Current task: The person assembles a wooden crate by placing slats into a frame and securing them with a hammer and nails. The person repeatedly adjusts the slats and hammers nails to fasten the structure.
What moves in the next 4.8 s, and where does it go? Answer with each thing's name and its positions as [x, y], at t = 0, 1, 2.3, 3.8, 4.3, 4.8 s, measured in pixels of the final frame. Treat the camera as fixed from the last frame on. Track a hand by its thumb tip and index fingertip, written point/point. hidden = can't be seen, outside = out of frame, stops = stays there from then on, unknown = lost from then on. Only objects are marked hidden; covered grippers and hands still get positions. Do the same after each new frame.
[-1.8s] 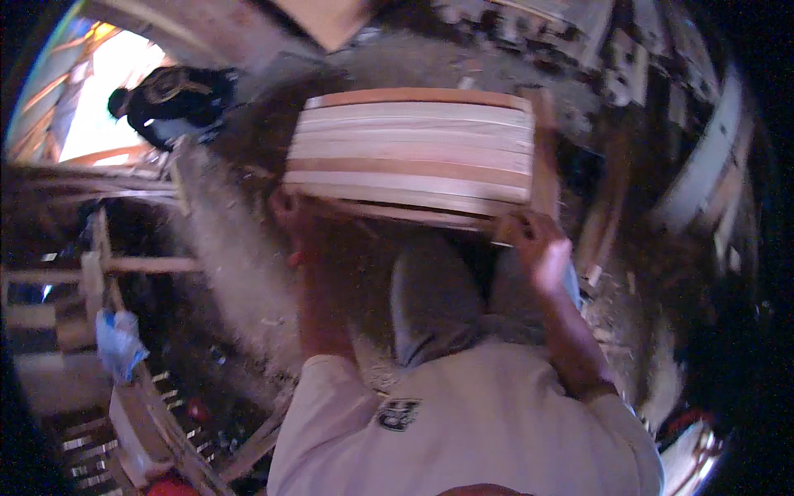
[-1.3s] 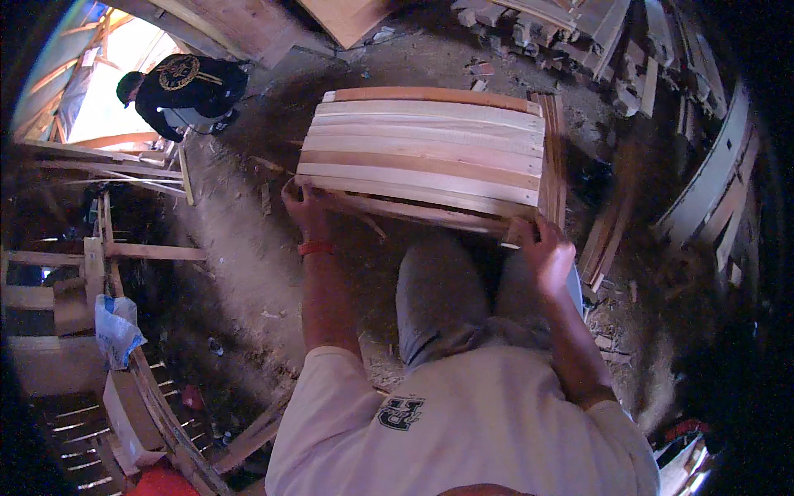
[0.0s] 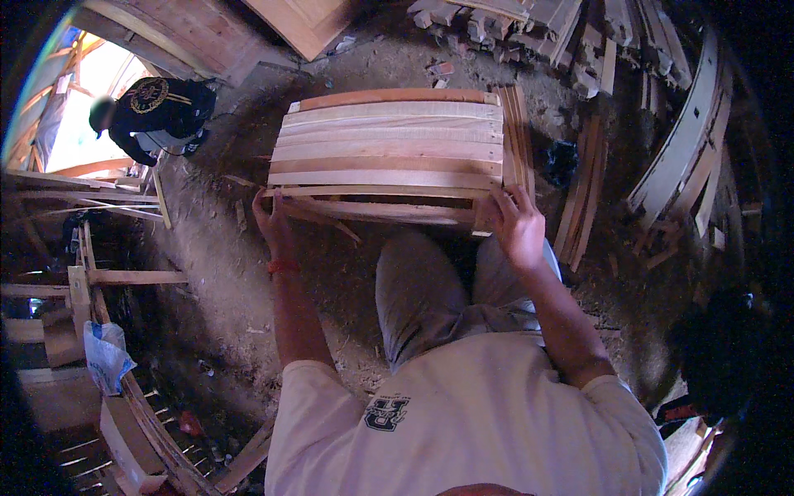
pale wooden slat: [382, 191] [381, 195] [384, 193] [397, 194] [385, 195] [539, 169]
left hand: [278, 193]/[264, 188] [274, 193]/[271, 185] [277, 196]/[267, 185] [268, 200]/[255, 195] [385, 276]/[368, 263] [402, 268]/[380, 256]
right hand: [490, 206]/[497, 189] [504, 209]/[507, 197] [499, 207]/[503, 198] [486, 211]/[498, 194] [475, 222]/[484, 213] [579, 281]/[581, 281]

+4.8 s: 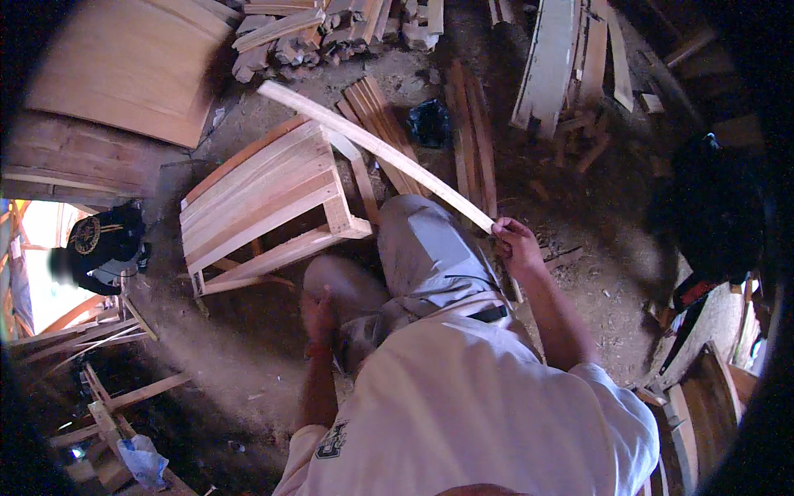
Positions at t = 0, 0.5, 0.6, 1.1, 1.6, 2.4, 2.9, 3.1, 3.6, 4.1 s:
pale wooden slat: [382, 149] [399, 156] stops
pale wooden slat: hidden hidden hidden [476, 134] [486, 104] [265, 252] [269, 248] [271, 244] stops
left hand: [329, 291]/[311, 288] [329, 289]/[311, 286] [332, 287]/[314, 283] [338, 286]/[316, 287] [342, 283]/[318, 285] [203, 280]/[200, 280] [205, 275]/[204, 276] [207, 270]/[200, 275] [199, 274]/[197, 276] [195, 281]/[191, 282]
right hand: [494, 228]/[497, 227] [468, 203]/[477, 203] [469, 201]/[480, 201] [474, 199]/[482, 193] [513, 208]/[504, 203] [331, 228]/[318, 211] [334, 228]/[330, 205] [342, 214]/[348, 188] [343, 218]/[361, 198] [347, 215]/[359, 198]

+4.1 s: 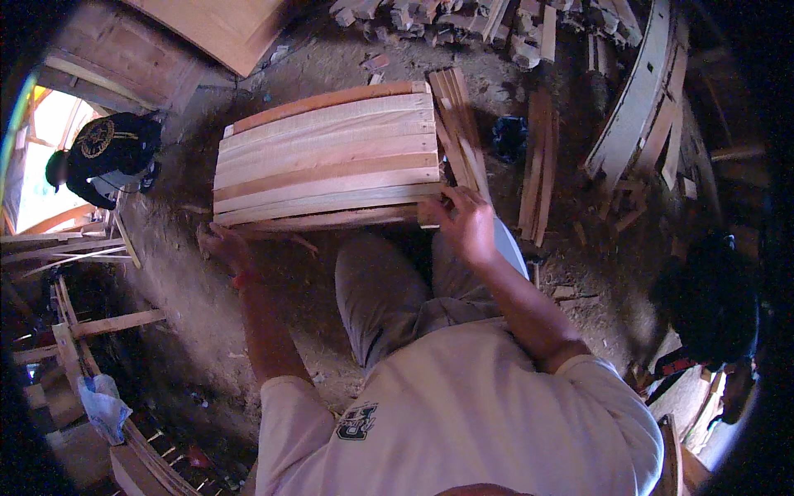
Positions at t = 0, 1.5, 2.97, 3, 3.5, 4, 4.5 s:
small metal nail: hidden hidden hidden hidden [411, 213] [421, 187] [423, 183]
left hand: [213, 220]/[206, 220] [373, 285]/[363, 267] [420, 304]/[419, 285] [422, 304]/[421, 285] [411, 216]/[407, 210] [422, 186]/[418, 182] [422, 182]/[420, 179]
right hand: [429, 203]/[445, 190] [509, 141]/[509, 142] [436, 295]/[437, 285] [435, 296]/[437, 285] [532, 265]/[540, 261] [531, 299]/[535, 300] [540, 298]/[540, 296]

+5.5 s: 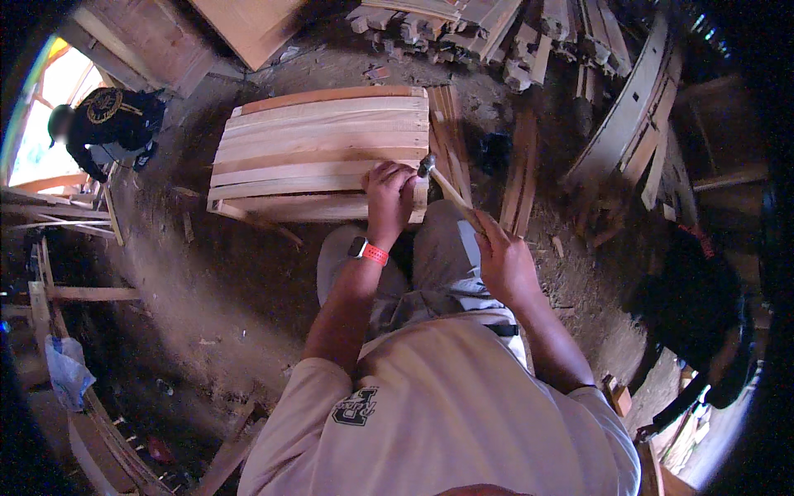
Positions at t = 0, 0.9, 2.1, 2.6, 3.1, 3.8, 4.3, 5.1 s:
hammer with wooden handle: [457, 200] [446, 195] [474, 165] [452, 182] [451, 185] [441, 169] [442, 166] [438, 181]
left hand: [415, 177]/[414, 175] [418, 180]/[418, 176] [412, 182]/[413, 173] [365, 193]/[369, 137] [363, 172]/[372, 132] [364, 175]/[372, 133] [366, 168]/[374, 134] [367, 167]/[372, 136]
right hand: [481, 238]/[479, 209] [482, 233]/[481, 209] [496, 224]/[497, 198] [480, 226]/[479, 206] [482, 230]/[480, 207] [488, 217]/[481, 189] [489, 224]/[479, 194] [490, 224]/[484, 199]

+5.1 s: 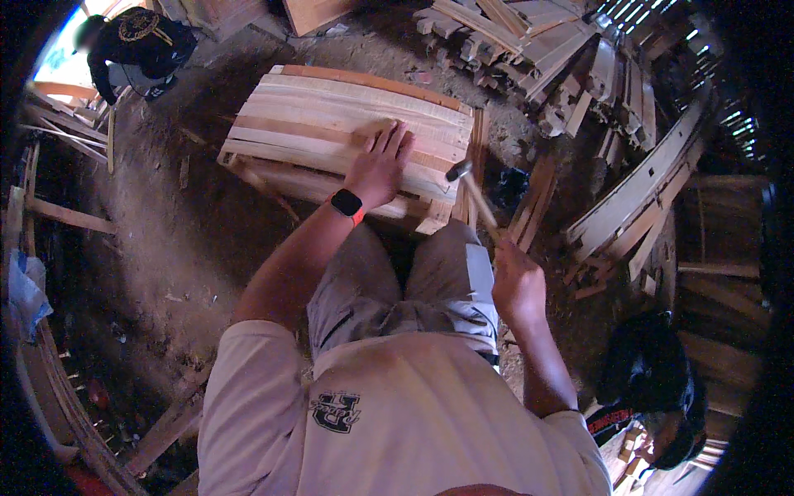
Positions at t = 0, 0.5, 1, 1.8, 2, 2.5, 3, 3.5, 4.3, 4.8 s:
hammer with wooden handle: [479, 202] [532, 182] [477, 210] [481, 204] [543, 199] [468, 215] [519, 191] [493, 209] [472, 219] [468, 220]
right hand: [504, 255]/[505, 230] [530, 252]/[540, 221] [497, 260]/[498, 240] [506, 253]/[509, 233] [526, 256]/[537, 235] [497, 264]/[494, 244] [515, 257]/[526, 228] [500, 258]/[507, 234] [487, 268]/[488, 249] [488, 262]/[488, 242]

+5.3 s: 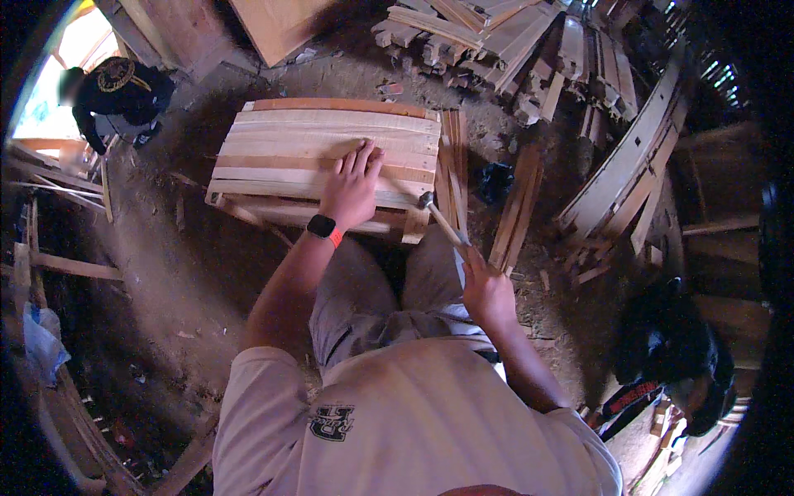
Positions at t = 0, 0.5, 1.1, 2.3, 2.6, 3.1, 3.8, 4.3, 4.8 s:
pale wooden slat: [452, 186] [452, 186] [452, 186] [457, 195] [491, 195] [449, 135] [268, 210] [295, 205] [307, 210]
hammer with wooden handle: [445, 227] [480, 265] [489, 321] hidden hidden hidden hidden hidden hidden
left hand: [366, 184]/[380, 152] [362, 194]/[374, 152] [360, 193]/[372, 151] [339, 297]/[328, 270] [349, 292]/[339, 260] [350, 289]/[336, 263] [208, 228]/[196, 220] [224, 189]/[217, 181] [215, 194]/[212, 190]
right hand: [471, 269]/[469, 252] [481, 297]/[477, 296] [490, 335]/[491, 339] [453, 250]/[459, 250] [479, 274]/[480, 271] [493, 244]/[493, 229] [394, 230]/[373, 207] [400, 232]/[380, 209] [387, 228]/[376, 209]

